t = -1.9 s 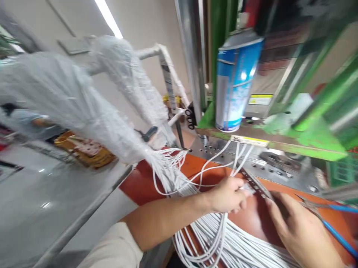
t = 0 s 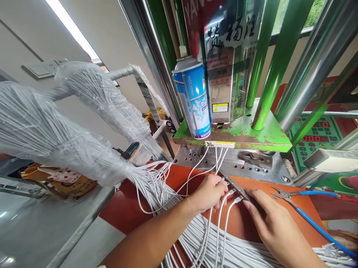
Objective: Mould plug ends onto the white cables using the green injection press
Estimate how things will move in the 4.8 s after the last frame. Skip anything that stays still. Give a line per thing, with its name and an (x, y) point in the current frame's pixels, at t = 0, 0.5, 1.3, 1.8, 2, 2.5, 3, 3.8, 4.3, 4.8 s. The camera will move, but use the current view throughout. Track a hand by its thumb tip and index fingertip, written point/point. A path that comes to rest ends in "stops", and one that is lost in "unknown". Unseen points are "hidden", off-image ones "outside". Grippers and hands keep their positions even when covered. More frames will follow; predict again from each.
metal jig bar: (239, 190) (238, 187) (234, 187) (234, 187) (234, 187) (233, 189) (230, 191) (230, 191) (230, 192) (235, 197)
bunch of four white cables: (216, 158) (216, 158) (216, 158) (216, 158) (216, 158) (216, 158) (215, 157) (217, 156) (219, 156) (223, 152)
bunch of four white cables: (223, 197) (224, 196) (225, 199) (225, 201) (226, 202) (224, 200) (223, 208) stops
left hand: (231, 183)/(227, 192) (220, 181)/(220, 189) (221, 191)/(220, 197) (228, 194)/(223, 198) (227, 200)/(225, 208) (236, 209)/(232, 214) (221, 161)/(211, 151) (228, 150)/(229, 154) stops

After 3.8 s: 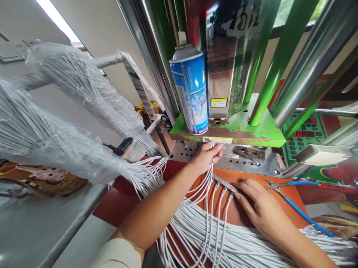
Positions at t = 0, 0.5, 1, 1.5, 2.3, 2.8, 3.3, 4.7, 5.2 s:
metal jig bar: (226, 185) (226, 186) (231, 190) (231, 190) (231, 190) (231, 190) (231, 190) (224, 181) hidden
metal jig bar: hidden hidden hidden (230, 131) (221, 178) (232, 175) stops
bunch of four white cables: (214, 151) (215, 151) (218, 147) (216, 144) (226, 194) (255, 231) outside (228, 262) hidden
bunch of four white cables: (219, 198) (219, 198) (219, 198) (219, 198) (219, 198) (219, 198) (219, 198) (224, 195) (219, 142)
left hand: (225, 145)/(225, 149) (224, 145)/(225, 150) (225, 144)/(226, 149) (219, 132)/(222, 143) (231, 201)/(234, 212) (253, 244)/(232, 250) outside outside/(236, 219) (222, 150)/(219, 158)

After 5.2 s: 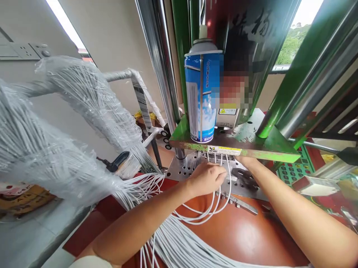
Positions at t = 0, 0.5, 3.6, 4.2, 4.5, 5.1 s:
metal jig bar: (238, 202) (238, 202) (238, 202) (238, 202) (238, 202) (246, 214)
bunch of four white cables: (219, 163) (218, 166) hidden (223, 179) stops
bunch of four white cables: hidden hidden hidden (263, 262) (247, 248) (232, 233)
left hand: (223, 173)/(220, 181) (217, 169)/(220, 159) unknown

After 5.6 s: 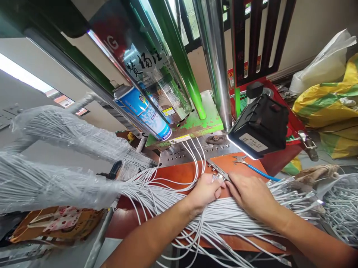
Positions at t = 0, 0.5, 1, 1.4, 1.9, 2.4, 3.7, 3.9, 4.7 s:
left hand: (226, 177)/(225, 187) (223, 174)/(219, 185) (212, 168)/(209, 177) (215, 164)/(213, 177) (214, 166)/(215, 178) (203, 169)/(204, 176) (205, 168)/(205, 173) (208, 179)/(206, 183) (221, 186)/(218, 191)
right hand: (229, 181)/(233, 186) (231, 180)/(231, 184) (232, 178)/(231, 178) (229, 182)/(230, 185) (229, 186)/(228, 182) (230, 181)/(231, 179) (229, 182)/(225, 176) (228, 181)/(226, 177) (226, 182)/(228, 184)

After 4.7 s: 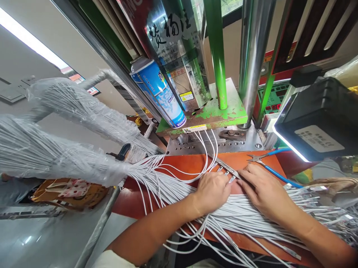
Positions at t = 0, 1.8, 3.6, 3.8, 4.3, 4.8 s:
bunch of four white cables: (208, 141) (198, 132) (243, 251) (244, 257) (216, 262) (171, 214)
left hand: (231, 183)/(227, 188) (199, 123)/(205, 131) (213, 218)/(227, 215) (215, 225)/(229, 221) (215, 228)/(228, 221) (166, 171)/(172, 166)

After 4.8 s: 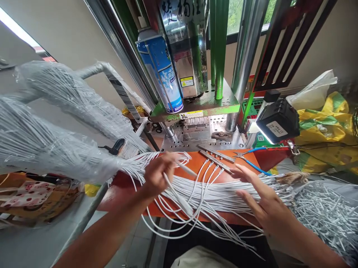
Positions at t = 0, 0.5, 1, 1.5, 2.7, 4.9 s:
metal jig bar: (216, 162) (212, 157) hidden hidden hidden hidden
bunch of four white cables: (209, 172) (210, 168) (200, 131) (200, 136) (197, 145) (194, 140)
left hand: (173, 157)/(176, 155) (217, 200)/(214, 183) (206, 136)/(201, 143) (196, 131)/(199, 127) (195, 135)/(198, 126) (193, 171)/(203, 162)
right hand: (239, 189)/(233, 173) (226, 163)/(224, 163) (201, 113)/(204, 111) (203, 123)/(205, 122) (200, 134)/(196, 129) (202, 192)/(206, 175)

